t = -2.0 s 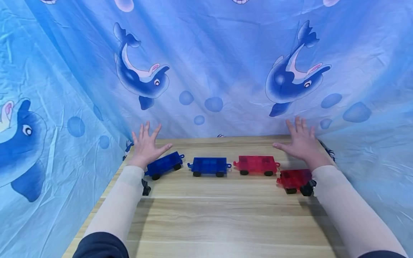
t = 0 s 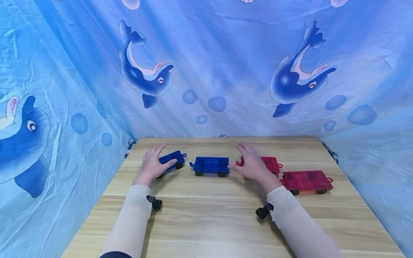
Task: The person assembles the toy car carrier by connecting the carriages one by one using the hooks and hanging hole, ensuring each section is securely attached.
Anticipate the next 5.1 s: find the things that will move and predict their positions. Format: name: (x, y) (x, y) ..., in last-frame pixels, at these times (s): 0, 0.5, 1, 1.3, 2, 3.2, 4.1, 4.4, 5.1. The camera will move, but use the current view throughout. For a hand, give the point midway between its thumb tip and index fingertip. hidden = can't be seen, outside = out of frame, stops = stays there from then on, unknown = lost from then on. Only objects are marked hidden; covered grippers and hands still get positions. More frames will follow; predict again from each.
left hand: (166, 152) (168, 154) (168, 159) (168, 160) (167, 163) (171, 163) (175, 166) unknown
right hand: (228, 155) (218, 159) (213, 166) (214, 167) stops

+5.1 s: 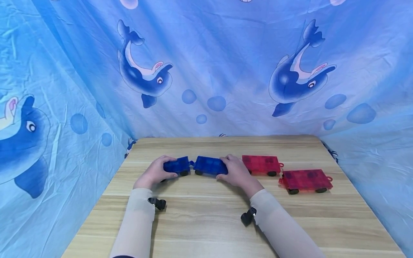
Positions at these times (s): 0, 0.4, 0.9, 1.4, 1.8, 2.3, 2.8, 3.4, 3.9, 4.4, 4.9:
blue toy carriage: (174, 166) (171, 168) (170, 169) (170, 169) (170, 168) (169, 168) (169, 168) (169, 168) (169, 168) (169, 168) (163, 169)
left hand: (173, 168) (169, 170) (168, 170) (167, 170) (169, 167) (183, 161) (210, 166) (218, 168) (217, 170) (217, 169) (212, 168)
right hand: (214, 169) (214, 170) (214, 170) (214, 170) (214, 168) (227, 163) (238, 162) (246, 165) (247, 164) (246, 165) (244, 165)

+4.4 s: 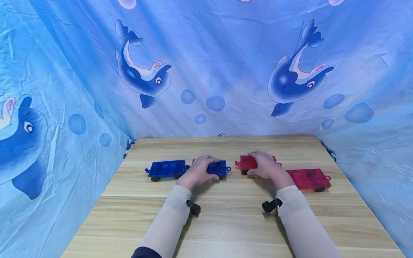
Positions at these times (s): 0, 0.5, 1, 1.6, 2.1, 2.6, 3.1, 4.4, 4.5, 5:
blue toy carriage: (167, 169) (162, 170) (159, 170) (159, 170) (161, 171) (160, 170) (160, 170) (157, 170) (155, 170) (149, 171)
blue toy carriage: (212, 168) (207, 167) (203, 165) (203, 165) (204, 166) (204, 167) (203, 167) (200, 168) (199, 168) (193, 167)
red toy carriage: (257, 163) (255, 164) (249, 165) (245, 166) (243, 167) (242, 167) (242, 167) (239, 167) (239, 167) (232, 167)
left hand: (216, 169) (211, 168) (207, 166) (207, 166) (208, 167) (208, 168) (208, 168) (204, 170) (202, 170) (196, 170)
right hand: (245, 165) (243, 165) (236, 167) (232, 168) (229, 168) (228, 169) (228, 169) (230, 168) stops

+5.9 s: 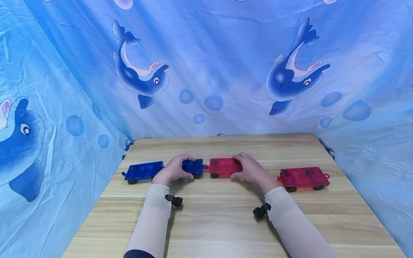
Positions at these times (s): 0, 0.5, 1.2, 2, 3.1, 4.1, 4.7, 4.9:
red toy carriage: (304, 178) (304, 178) (304, 178) (292, 174) (288, 169) (281, 165) (278, 165) (276, 165)
left hand: (191, 170) (195, 167) (199, 164) (200, 164) (200, 163) (217, 165) (230, 163) (232, 164)
right hand: (229, 167) (234, 164) (273, 165) (269, 165) (276, 169) (269, 163) (265, 164) (263, 164)

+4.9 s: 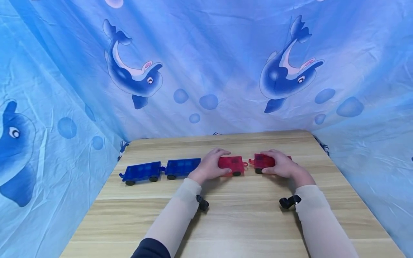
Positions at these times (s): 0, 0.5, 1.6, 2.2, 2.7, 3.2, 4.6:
red toy carriage: (272, 163) (271, 163) (268, 163) (267, 163) (267, 163) (266, 163) (263, 161)

